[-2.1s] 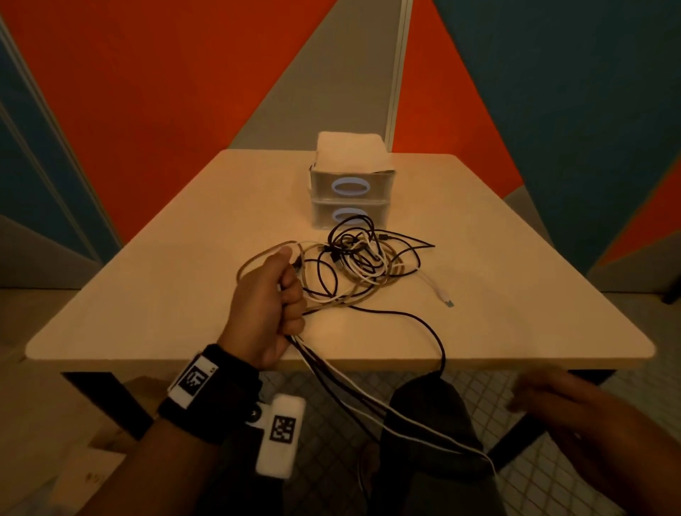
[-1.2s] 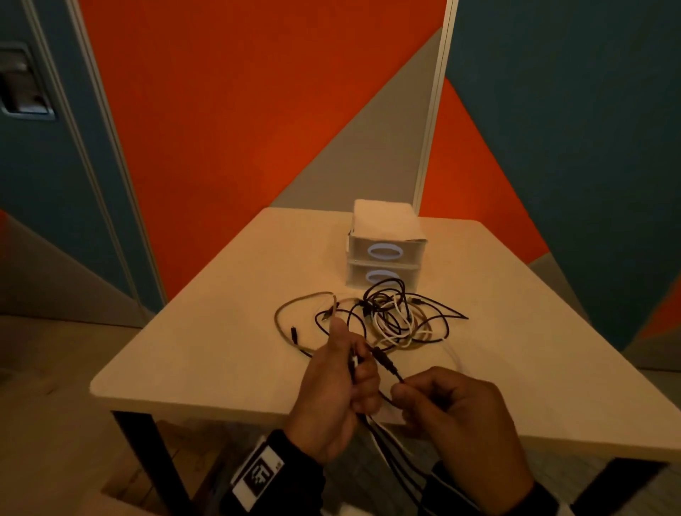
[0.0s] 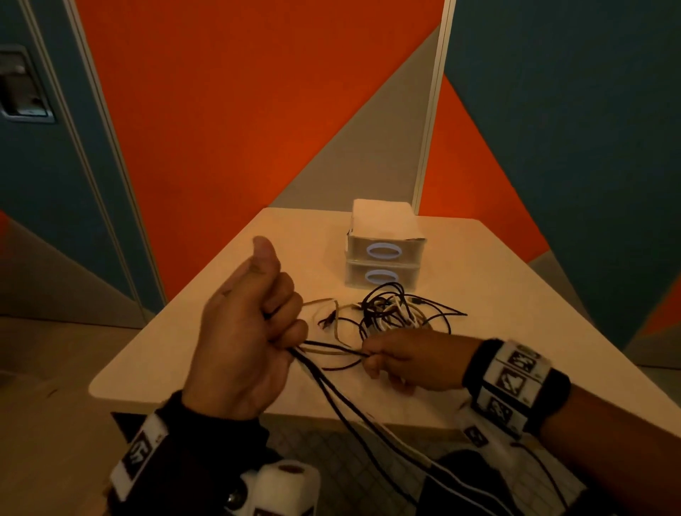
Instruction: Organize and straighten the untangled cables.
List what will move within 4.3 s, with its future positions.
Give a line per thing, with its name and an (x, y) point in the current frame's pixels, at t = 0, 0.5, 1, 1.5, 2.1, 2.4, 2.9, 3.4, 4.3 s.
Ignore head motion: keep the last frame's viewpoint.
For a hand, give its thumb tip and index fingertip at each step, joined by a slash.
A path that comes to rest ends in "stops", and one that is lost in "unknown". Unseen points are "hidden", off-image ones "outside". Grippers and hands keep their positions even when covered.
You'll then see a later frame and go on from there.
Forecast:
bundle of black and white cables: (340, 404) (286, 432) (326, 415) (333, 417) (330, 427) (332, 377) (323, 408) (334, 392) hidden
black cable: (335, 347) (402, 358) (355, 348) (368, 341) (369, 398) (339, 248) (357, 323) (347, 290) hidden
left hand: (261, 244)/(266, 283) (385, 329)/(370, 333) (349, 281)/(330, 316) (385, 309)/(359, 338) (370, 333)/(363, 349) (274, 222)/(280, 243) (374, 295)/(356, 339) (332, 264)/(310, 302) unknown
right hand: (372, 357)/(374, 375) (376, 340)/(365, 350) (396, 312)/(406, 334) (376, 317)/(376, 341) (370, 342)/(368, 356) (375, 326)/(381, 349) (363, 322)/(364, 348) (365, 328)/(371, 353) unknown

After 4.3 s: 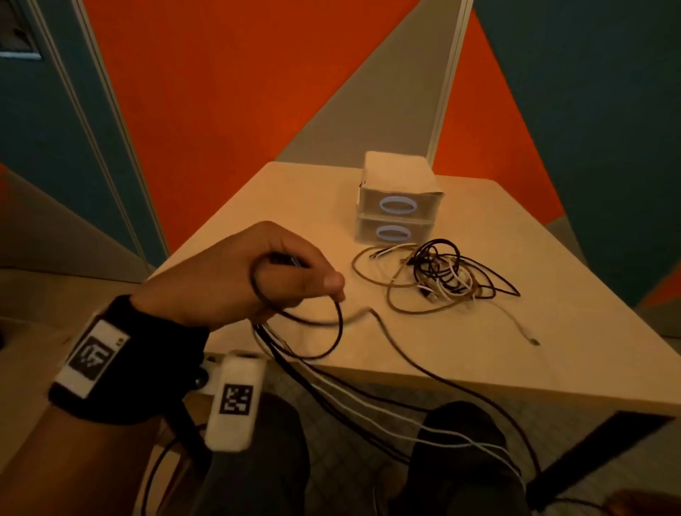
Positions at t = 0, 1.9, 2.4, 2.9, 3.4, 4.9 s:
long black cable: (442, 264) (442, 264) (442, 264) (442, 264) (435, 262) (413, 287)

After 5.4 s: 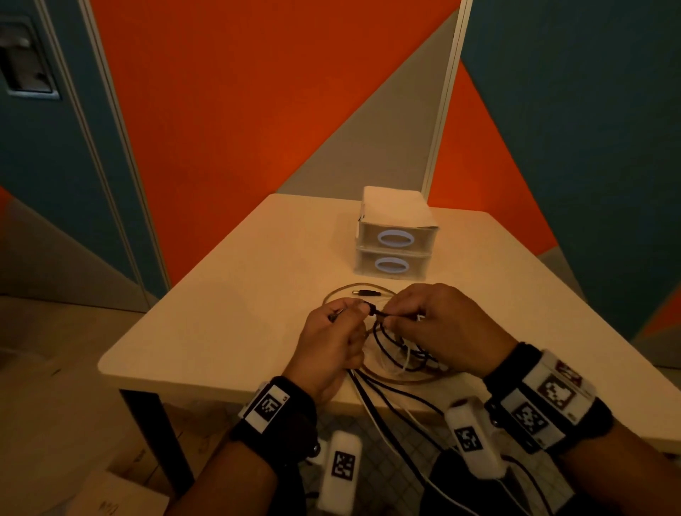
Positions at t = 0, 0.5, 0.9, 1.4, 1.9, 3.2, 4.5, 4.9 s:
bundle of black and white cables: (381, 420) (384, 420) (384, 407) (361, 387) (351, 383) (361, 424) (338, 375) (312, 358)
long black cable: (392, 335) (476, 336) (451, 325) (409, 334) (428, 331) (424, 338) (370, 264) (368, 246)
white USB cable: (402, 360) (402, 360) (402, 360) (426, 345) (445, 345) (445, 345) (394, 306) (430, 332)
left hand: (366, 306)/(369, 313) (384, 318)/(373, 323) (350, 306)/(340, 312) (292, 248)/(267, 268) (292, 241)/(272, 267) (401, 311)/(389, 298) (298, 208)/(308, 233) (219, 185)/(219, 210)
right hand: (386, 321)/(377, 322) (367, 355)/(374, 351) (373, 357)/(370, 364) (428, 321)/(417, 301) (466, 294)/(457, 290) (418, 311)/(402, 303) (409, 280)/(409, 305) (454, 285)/(458, 285)

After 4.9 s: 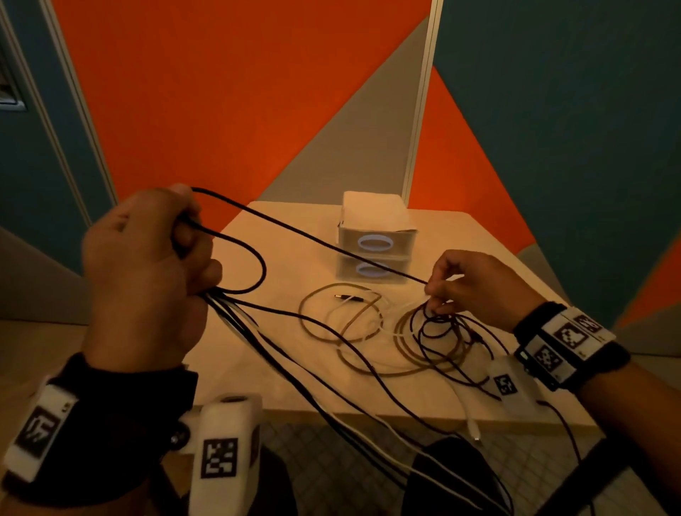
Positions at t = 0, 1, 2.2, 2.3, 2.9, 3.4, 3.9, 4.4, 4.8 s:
bundle of black and white cables: (287, 370) (337, 422) (329, 402) (327, 394) (309, 373) (323, 386) (297, 362) (312, 389) (340, 398)
long black cable: (346, 252) (384, 322) (339, 300) (340, 286) (314, 262) (333, 279) (308, 253) (325, 266) (371, 320)
white USB cable: (410, 335) (393, 364) (359, 284) (363, 286) (383, 308) (377, 312) (371, 316) (371, 335) (366, 341)
left hand: (184, 199)/(183, 225) (386, 318)/(375, 344) (322, 268)/(331, 288) (315, 262)/(322, 283) (235, 231)/(232, 247) (311, 250)/(310, 274) (196, 203)/(200, 218) (282, 241)/(285, 261) (364, 284)/(364, 289)
right hand: (432, 288)/(435, 287) (386, 323)/(381, 306) (346, 330)/(351, 317) (349, 322)/(358, 329) (417, 317)/(409, 324) (343, 297)/(333, 293) (398, 317)/(397, 332) (374, 320)/(393, 322) (386, 297)/(380, 303)

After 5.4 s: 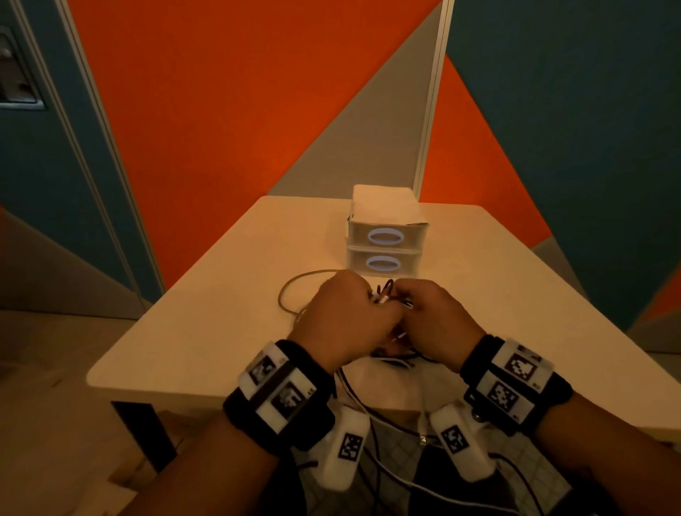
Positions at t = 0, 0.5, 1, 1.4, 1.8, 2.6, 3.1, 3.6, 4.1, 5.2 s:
bundle of black and white cables: (351, 396) (346, 340) (369, 377) (362, 376) (359, 365) (377, 351) (376, 344) (363, 341) (360, 351) (358, 334)
long black cable: (387, 293) (335, 224) (405, 251) (403, 268) (392, 274) (387, 240) (376, 233) (382, 242) (380, 242) (366, 212)
white USB cable: (383, 301) (390, 321) (423, 300) (414, 327) (401, 318) (402, 281) (405, 282) (392, 268) (401, 275) (390, 270)
left hand: (392, 306)/(364, 318) (271, 190)/(273, 192) (416, 258)/(414, 261) (409, 288)/(397, 307) (394, 286)/(386, 302) (389, 245)/(399, 251) (377, 239)/(386, 244) (360, 230)/(363, 244) (362, 235)/(366, 246) (364, 215)/(368, 232)
right hand: (393, 308)/(382, 314) (401, 303)/(396, 317) (415, 298)/(408, 314) (410, 299)/(403, 300) (399, 301)/(404, 280) (415, 274)/(414, 262) (418, 285)/(412, 262) (451, 246)/(463, 249) (503, 219)/(482, 204) (402, 267)/(404, 272)

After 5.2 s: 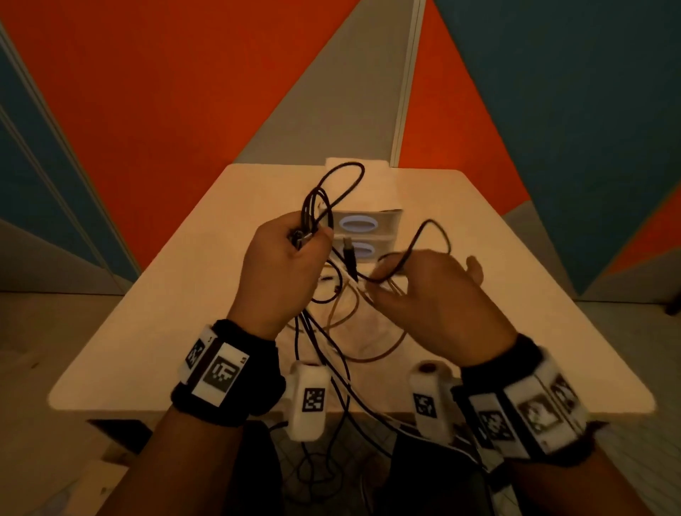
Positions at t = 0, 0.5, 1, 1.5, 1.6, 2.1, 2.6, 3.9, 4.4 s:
bundle of black and white cables: (325, 356) (338, 339) (306, 295) (286, 341) (289, 345) (295, 351) (325, 365) (331, 305) hidden
long black cable: (330, 223) (324, 191) (312, 165) (316, 192) (323, 207) (344, 198) (352, 231) (287, 164) hidden
white USB cable: (356, 287) (353, 254) (312, 203) (323, 220) (325, 223) (331, 236) (363, 268) (340, 232) hidden
tan braided cable: (362, 335) (362, 335) (362, 335) (362, 335) (362, 335) (362, 335) (362, 335) (359, 305) (369, 303)
left hand: (328, 225)/(333, 245) (325, 199)/(325, 218) (200, 94)/(194, 115) (227, 163)/(230, 181) (235, 165)/(238, 184) (258, 190)/(263, 211) (356, 242)/(359, 264) (322, 115)/(312, 153) unknown
right hand: (368, 285)/(371, 289) (361, 291)/(361, 280) (437, 258)/(428, 274) (502, 121)/(483, 128) (485, 118)/(467, 107) (528, 72)/(491, 64) (381, 280)/(369, 270) (380, 328)/(377, 321) (411, 312)/(415, 300)

